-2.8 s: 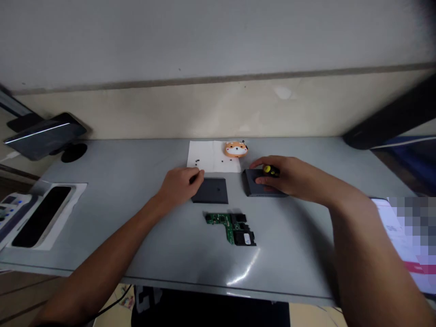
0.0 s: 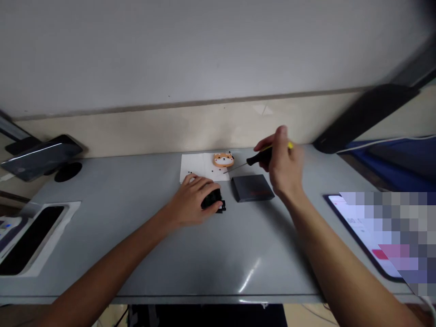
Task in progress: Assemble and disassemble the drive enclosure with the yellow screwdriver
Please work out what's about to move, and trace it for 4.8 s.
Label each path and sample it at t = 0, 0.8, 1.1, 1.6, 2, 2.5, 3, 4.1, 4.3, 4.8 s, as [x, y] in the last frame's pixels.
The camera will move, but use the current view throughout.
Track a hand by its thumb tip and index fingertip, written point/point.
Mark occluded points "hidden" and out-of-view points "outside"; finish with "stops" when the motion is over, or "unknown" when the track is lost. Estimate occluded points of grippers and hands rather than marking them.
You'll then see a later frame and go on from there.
yellow and black screwdriver: [259, 157] [248, 162] [249, 162] [251, 161] [259, 159] [264, 169] [250, 178] [246, 181] [239, 175] [235, 177]
small black screw: [221, 171] [221, 171] [221, 171] [221, 168] [225, 166] [224, 180] [212, 189] hidden hidden hidden
left hand: [220, 201]/[222, 191] [217, 209]/[221, 194] [218, 209]/[221, 195] [218, 207]/[221, 193] [218, 207]/[221, 193] [211, 196]/[215, 182] [209, 190]/[211, 189] [213, 194]/[212, 196] [217, 196]/[215, 197] [220, 213]/[222, 184]
right hand: [286, 122]/[258, 149] [252, 147]/[243, 160] [255, 145]/[245, 159] [261, 142]/[247, 158] [275, 137]/[257, 155] [277, 146]/[260, 164] [261, 155]/[248, 175] [244, 165]/[246, 174] [235, 172]/[239, 166] [234, 170]/[236, 168]

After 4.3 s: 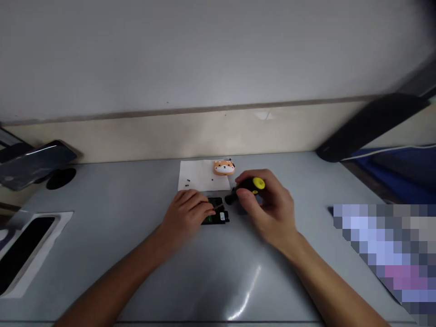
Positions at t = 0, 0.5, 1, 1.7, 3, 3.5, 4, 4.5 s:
yellow and black screwdriver: [240, 193] [236, 193] [235, 192] [232, 193] [234, 187] [233, 187] [236, 189] [234, 193]
left hand: [216, 211]/[214, 211] [219, 228]/[221, 197] [215, 223]/[222, 200] [214, 223]/[221, 201] [215, 222]/[217, 212] stops
right hand: [236, 189]/[240, 184] [235, 186]/[237, 183] [233, 185]/[234, 183] [228, 186]/[230, 183] [242, 170]/[242, 180] [242, 172]/[236, 179] [250, 171]/[238, 183] [238, 182]/[241, 190]

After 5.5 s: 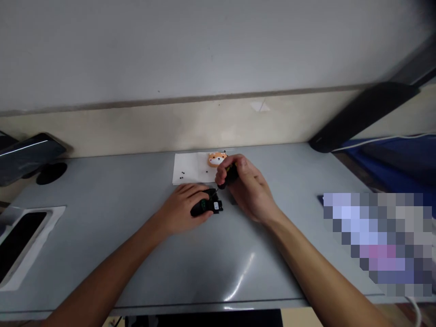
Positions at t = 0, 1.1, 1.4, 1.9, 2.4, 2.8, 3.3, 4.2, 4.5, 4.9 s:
right hand: [240, 159]/[222, 169] [231, 161]/[227, 164] [227, 168]/[233, 175] [232, 162]/[232, 173] [233, 164]/[227, 173] [240, 156]/[220, 154] [231, 166]/[231, 177] [236, 158]/[219, 166] [227, 167]/[226, 177] [234, 162]/[223, 171]

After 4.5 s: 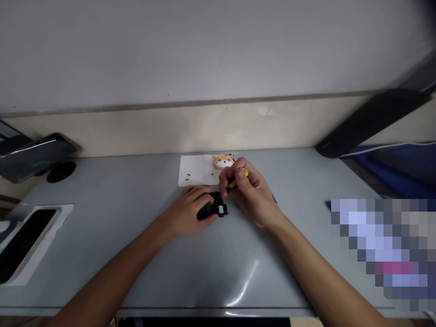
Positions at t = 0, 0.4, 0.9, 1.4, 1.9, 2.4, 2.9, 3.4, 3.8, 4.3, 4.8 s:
yellow and black screwdriver: [232, 183] [234, 181] [238, 177] [236, 177] [241, 184] [236, 184] [240, 185] [248, 179] [236, 176] [232, 180] [240, 178]
small black screw: [212, 174] [212, 174] [212, 174] [212, 174] [212, 174] [212, 174] [212, 174] [212, 174] [212, 174] [212, 175] [203, 178]
left hand: [215, 214]/[214, 208] [215, 214]/[216, 207] [215, 214]/[217, 205] [215, 214]/[217, 206] [215, 214]/[218, 207] [215, 215]/[217, 206] [215, 214]/[218, 206] [216, 214]/[218, 207] [218, 214]/[218, 207] [215, 210]/[217, 199] [199, 187]/[202, 180]
right hand: [236, 170]/[234, 180] [243, 165]/[231, 174] [252, 161]/[235, 172] [246, 163]/[233, 166] [239, 167]/[244, 178] [249, 166]/[239, 181] [245, 164]/[244, 177] [246, 164]/[242, 177] [227, 170]/[229, 173] [225, 173]/[226, 175] [243, 163]/[236, 174]

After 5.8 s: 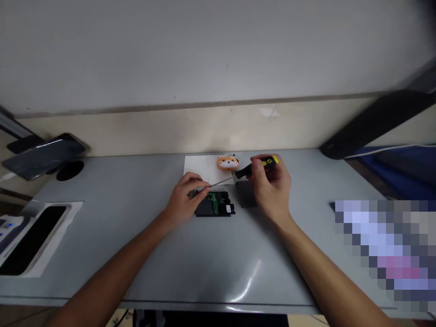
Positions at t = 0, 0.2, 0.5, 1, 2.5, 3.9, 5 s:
yellow and black screwdriver: [245, 171] [241, 173] [232, 180] [228, 182] [225, 180] [216, 172] [216, 174]
left hand: [207, 189]/[210, 188] [205, 187]/[209, 184] [192, 183]/[197, 185] [198, 190]/[203, 191] [198, 190]/[202, 192] [200, 192]/[204, 196] [200, 192]/[204, 197]
right hand: [251, 161]/[251, 165] [248, 162]/[247, 165] [229, 175]/[234, 172] [226, 177]/[232, 175] [222, 174]/[227, 172] [223, 151]/[209, 158] [223, 151]/[209, 165]

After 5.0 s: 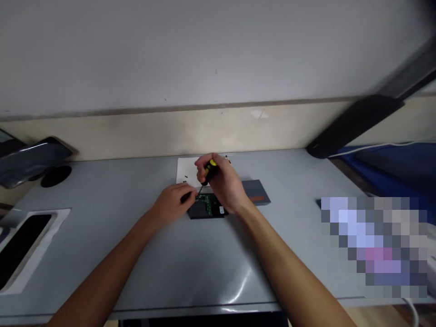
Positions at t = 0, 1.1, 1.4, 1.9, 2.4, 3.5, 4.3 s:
yellow and black screwdriver: [208, 175] [209, 179] [212, 173] [274, 162] [276, 202] [249, 206] [254, 205]
green circuit board: [213, 204] [213, 204] [213, 204] [213, 204] [215, 203] [203, 196] [207, 200]
gray enclosure shell with red label: [251, 193] [251, 193] [251, 193] [251, 193] [246, 197] [226, 203] [232, 204]
left hand: [194, 193]/[198, 198] [195, 193]/[197, 198] [194, 194]/[198, 198] [197, 210]/[200, 191] [198, 223]/[206, 195] [199, 222]/[203, 187] [198, 222]/[205, 188]
right hand: [215, 152]/[201, 167] [206, 159]/[207, 170] [211, 157]/[211, 157] [247, 156]/[252, 158] [259, 207]/[247, 190] [235, 220]/[225, 196] [241, 219]/[230, 201]

